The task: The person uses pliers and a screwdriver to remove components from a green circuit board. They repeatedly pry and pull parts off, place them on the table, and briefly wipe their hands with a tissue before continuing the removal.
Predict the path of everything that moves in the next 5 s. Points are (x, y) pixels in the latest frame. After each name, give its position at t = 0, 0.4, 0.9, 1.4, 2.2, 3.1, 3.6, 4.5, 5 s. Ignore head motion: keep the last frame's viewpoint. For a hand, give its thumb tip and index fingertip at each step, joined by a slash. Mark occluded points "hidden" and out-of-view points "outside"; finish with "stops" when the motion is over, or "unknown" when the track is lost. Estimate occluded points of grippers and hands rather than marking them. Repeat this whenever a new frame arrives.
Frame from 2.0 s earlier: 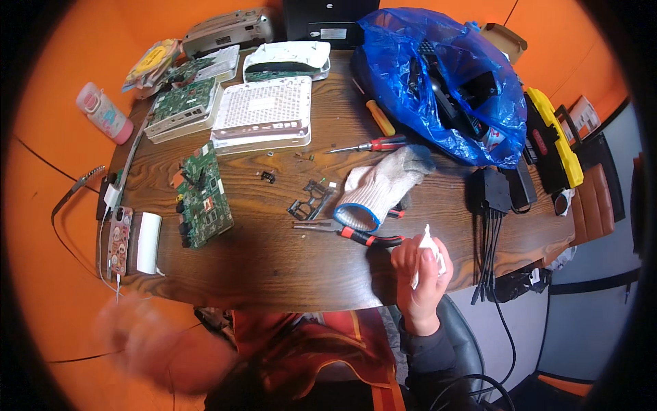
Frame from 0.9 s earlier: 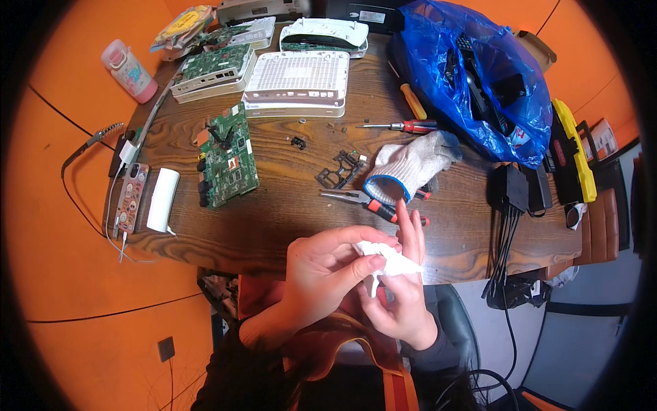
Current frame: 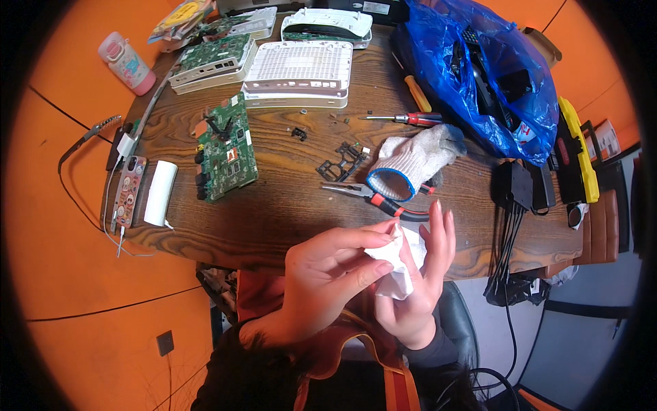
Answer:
white tissue: (395, 262) (378, 267) (378, 272) (368, 281) (336, 256) hidden hidden hidden hidden
knit work glove with blue cuff: (577, 214) (577, 214) (577, 214) (577, 214) (577, 214) (577, 214) (577, 214) (579, 210) (596, 156)
left hand: (383, 267)/(381, 237) (381, 256)/(373, 245) (370, 264)/(363, 254) (367, 278)/(348, 271) (307, 240)/(320, 229) (207, 290)/(209, 283) (441, 153)/(448, 137) (217, 279)/(221, 271) (419, 287)/(419, 268)
right hand: (377, 273)/(387, 232) (371, 279)/(383, 240) (364, 282)/(368, 249) (370, 274)/(363, 267) (363, 291)/(380, 253) (394, 273)/(386, 261) (404, 363)/(395, 349) (573, 207)/(576, 213) (614, 218)/(617, 204)

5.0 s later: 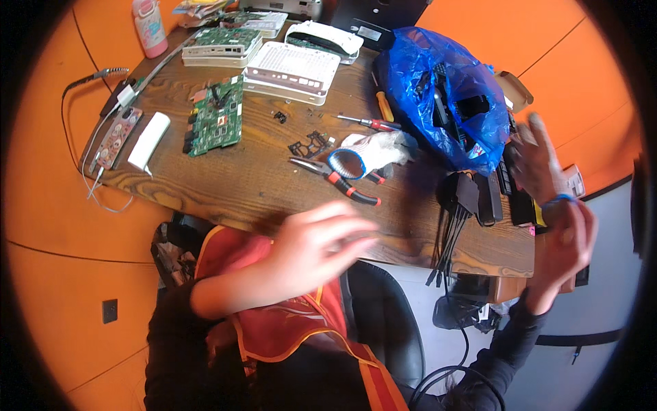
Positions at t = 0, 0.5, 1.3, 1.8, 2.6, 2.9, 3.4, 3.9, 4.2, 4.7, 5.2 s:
knit work glove with blue cuff: (372, 152) (372, 152) (372, 152) (360, 147) (365, 190) (364, 183) (341, 186) (328, 186) (342, 184) (340, 140) (321, 153)
knit work glove with blue cuff: (539, 164) (402, 204) (438, 198) hidden hidden hidden hidden hidden hidden hidden hidden
left hand: (364, 249)/(366, 233) (407, 249)/(402, 245) (445, 281)/(441, 279) (399, 275)/(400, 263) (378, 221)/(389, 187) (391, 195)/(394, 153) (366, 183)/(391, 154) (358, 195)/(376, 153) (368, 198)/(369, 165) (327, 137)/(354, 122) (310, 135)/(359, 107)
right hand: (559, 219)/(562, 205) (414, 260)/(405, 256) (464, 143)/(422, 127) (373, 148)/(380, 135) (370, 244)/(372, 238) (364, 259)/(363, 247) (343, 261)/(337, 242) (329, 255)/(319, 230) (352, 232)/(340, 199) (332, 209)/(343, 183) (344, 201)/(339, 172)

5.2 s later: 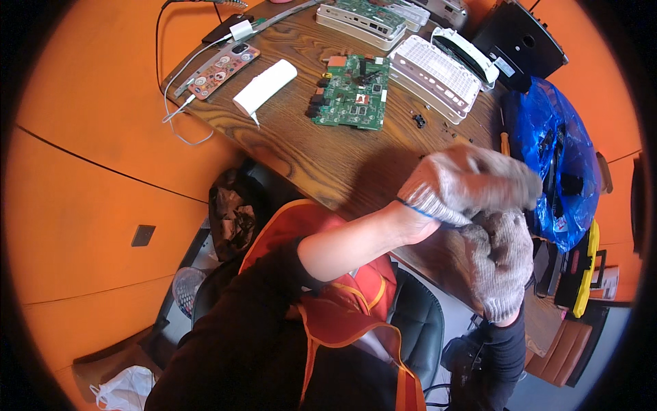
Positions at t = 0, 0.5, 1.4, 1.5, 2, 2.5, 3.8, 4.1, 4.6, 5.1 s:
green circuit board: (351, 92) (351, 92) (351, 92) (351, 92) (371, 106) (398, 122) (437, 111) (441, 110) (410, 64) (394, 60)
red and black needle-nose pliers: (460, 208) (460, 208) (460, 208) (460, 208) (460, 208) (460, 208) (526, 187) (512, 165) (485, 107) (473, 117)
knit work glove with blue cuff: (464, 183) (456, 159) hidden hidden hidden hidden hidden hidden hidden hidden
left hand: (490, 176)/(521, 162) (488, 149)/(513, 133) (375, 119)/(367, 100) (356, 132)/(348, 117) (317, 110)/(304, 90) (385, 98)/(401, 103) (424, 91)/(440, 98) (425, 84)/(448, 102) (393, 45)/(420, 53) (383, 51)/(388, 52)
right hand: (467, 238)/(478, 211) (452, 224)/(458, 201) (400, 197)/(399, 181) (407, 143)/(400, 146) (402, 128)/(393, 137) (479, 216)/(501, 189) (518, 226)/(503, 193) (499, 201)/(482, 171) (467, 141)/(465, 124) (463, 143)/(453, 137)

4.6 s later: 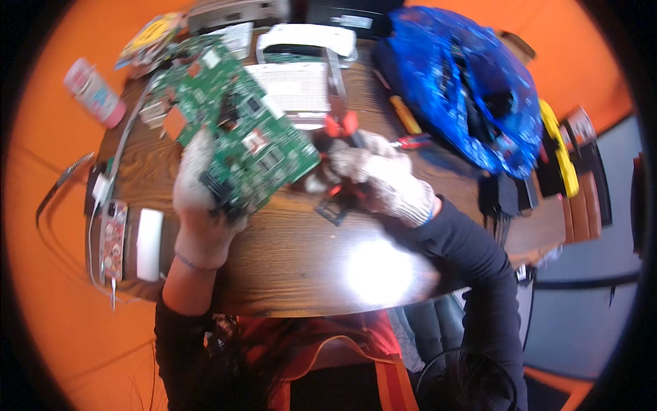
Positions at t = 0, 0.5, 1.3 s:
green circuit board: (238, 128) (222, 128) (249, 152)
red and black needle-nose pliers: (341, 128) (349, 132) (335, 148)
small dark metal shield frame: (335, 207) (322, 213) (322, 213)
left hand: (204, 133)/(238, 111) (206, 135)/(217, 123) (246, 148)/(257, 145)
right hand: (347, 174)/(334, 153) (351, 160)/(337, 156) (350, 167)/(356, 146)

